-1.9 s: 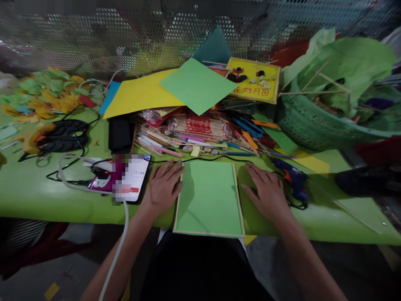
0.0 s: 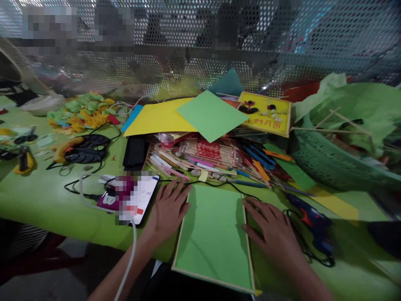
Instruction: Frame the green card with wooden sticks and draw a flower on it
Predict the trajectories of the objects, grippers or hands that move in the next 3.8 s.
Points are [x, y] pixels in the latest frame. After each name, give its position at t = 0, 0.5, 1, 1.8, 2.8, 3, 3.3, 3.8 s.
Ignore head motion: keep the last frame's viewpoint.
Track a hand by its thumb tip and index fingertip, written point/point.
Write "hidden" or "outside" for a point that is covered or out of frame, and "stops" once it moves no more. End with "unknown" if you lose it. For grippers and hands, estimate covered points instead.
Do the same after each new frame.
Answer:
thin wooden stick: hidden hidden hidden hidden [234, 164] [242, 171] [239, 182] [222, 190]
left hand: [185, 201]/[191, 187] [185, 201]/[190, 187] [185, 201]/[191, 187] [186, 198]/[189, 182] [193, 196]/[198, 184] [209, 201]/[212, 197] [202, 194]/[206, 195] [194, 185]/[197, 187]
right hand: [246, 223]/[243, 201] [246, 223]/[243, 202] [245, 223]/[243, 202] [254, 213]/[248, 199] [220, 185]/[224, 184] [217, 192]/[223, 190] [251, 177]/[262, 158] [246, 194]/[245, 195]

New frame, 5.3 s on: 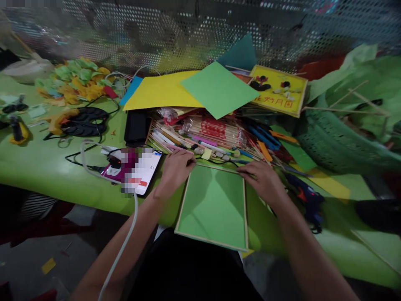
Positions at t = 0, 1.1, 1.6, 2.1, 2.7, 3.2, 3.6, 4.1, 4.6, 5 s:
thin wooden stick: [219, 168] [220, 168] [219, 167] [223, 166] [220, 165] [209, 166] [207, 167] [209, 170] [217, 179] [210, 172]
blue-handled scissors: [263, 136] [263, 136] [263, 136] [263, 136] [263, 136] [263, 136] [263, 136] [243, 122] [237, 124] [237, 124]
left hand: [192, 163]/[195, 163] [191, 162]/[194, 163] [191, 162]/[194, 162] [213, 161]/[217, 157] [232, 171]/[232, 172] [226, 169]/[227, 173] [228, 171]/[228, 175] [232, 176]/[231, 178] [235, 189]/[232, 192] [230, 179]/[229, 182]
right hand: [240, 171]/[236, 172] [246, 171]/[245, 174] [246, 171]/[246, 173] [247, 170]/[247, 172] [242, 169]/[241, 173] [266, 145]/[270, 136] [270, 139]/[269, 132] [243, 129]/[241, 121] [249, 159]/[245, 158] [268, 155]/[263, 154]

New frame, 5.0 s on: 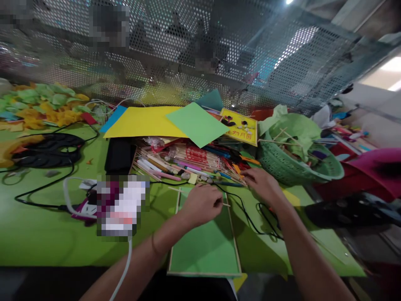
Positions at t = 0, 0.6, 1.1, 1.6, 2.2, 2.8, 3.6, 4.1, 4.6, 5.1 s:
thin wooden stick: [199, 197] [196, 191] [192, 188] [192, 185] [191, 189] [191, 189] [193, 188] [189, 180] [194, 186] [204, 191]
orange-handled cutters: [241, 163] [243, 163] [242, 164] [256, 170] [223, 185] [221, 184] [225, 180] [249, 157] [251, 165] [251, 165]
left hand: [218, 202]/[218, 206] [213, 194]/[215, 199] [211, 187]/[214, 190] [212, 179]/[212, 182] [212, 178]/[211, 181] [211, 178]/[210, 180] [210, 178]/[210, 181] [201, 175]/[209, 170] [206, 185]/[217, 172] [187, 176]/[188, 176]
right hand: [244, 177]/[239, 176] [235, 168]/[242, 155] [238, 173]/[242, 156] [251, 174]/[248, 163] [221, 195]/[215, 180] [219, 192]/[215, 184] [223, 184]/[223, 182] [240, 161]/[249, 154] [220, 187]/[217, 186] [224, 194]/[221, 194]

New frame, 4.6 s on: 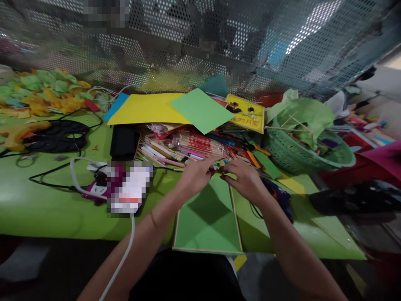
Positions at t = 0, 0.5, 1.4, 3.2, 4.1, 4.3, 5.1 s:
thin wooden stick: [197, 171] [207, 177] [214, 178] [216, 158] [213, 204] [213, 210] [214, 212]
blue hot glue gun: [280, 196] [280, 196] [280, 196] [280, 194] [303, 190] [272, 181] [212, 176]
left hand: [209, 171]/[221, 158] [190, 162]/[191, 162] [188, 173]/[191, 175] [201, 166]/[201, 163] [186, 205]/[191, 208] [185, 209]/[190, 213] [188, 211]/[189, 215]
right hand: [223, 173]/[220, 172] [228, 180]/[224, 181] [235, 174]/[232, 176] [279, 199]/[289, 196] [293, 205]/[283, 194] [269, 194]/[259, 190] [206, 184]/[208, 188]

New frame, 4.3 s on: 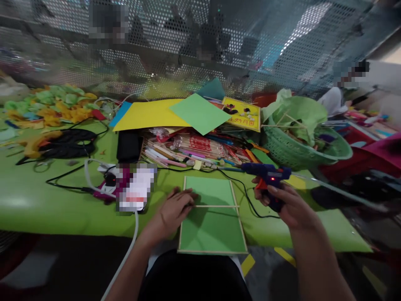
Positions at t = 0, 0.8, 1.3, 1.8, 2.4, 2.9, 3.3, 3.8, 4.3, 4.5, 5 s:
blue hot glue gun: [268, 175] [212, 174] [210, 175] [210, 175] [209, 175] [210, 175] [213, 177] [213, 177] [214, 177] [214, 177] [218, 176]
right hand: [266, 187]/[257, 184] [207, 181]/[209, 185] [204, 182]/[204, 182] [204, 182]/[203, 182] [203, 182]/[203, 182] [204, 182]/[205, 182] [208, 183]/[212, 186] [208, 183]/[213, 187] [209, 183]/[214, 188] [210, 183]/[215, 189] [213, 183]/[219, 188]

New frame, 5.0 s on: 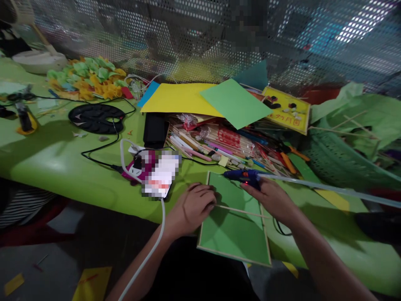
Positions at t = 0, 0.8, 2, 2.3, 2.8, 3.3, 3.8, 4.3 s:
blue hot glue gun: [246, 176] [241, 177] [248, 178] [248, 179] [249, 179] [251, 180] [255, 181] [250, 179]
right hand: [241, 183]/[245, 189] [238, 184]/[243, 191] [244, 185]/[254, 198] [244, 185]/[256, 198] [245, 185]/[254, 197] [247, 186]/[255, 198] [250, 187]/[258, 198] [247, 187]/[255, 196]

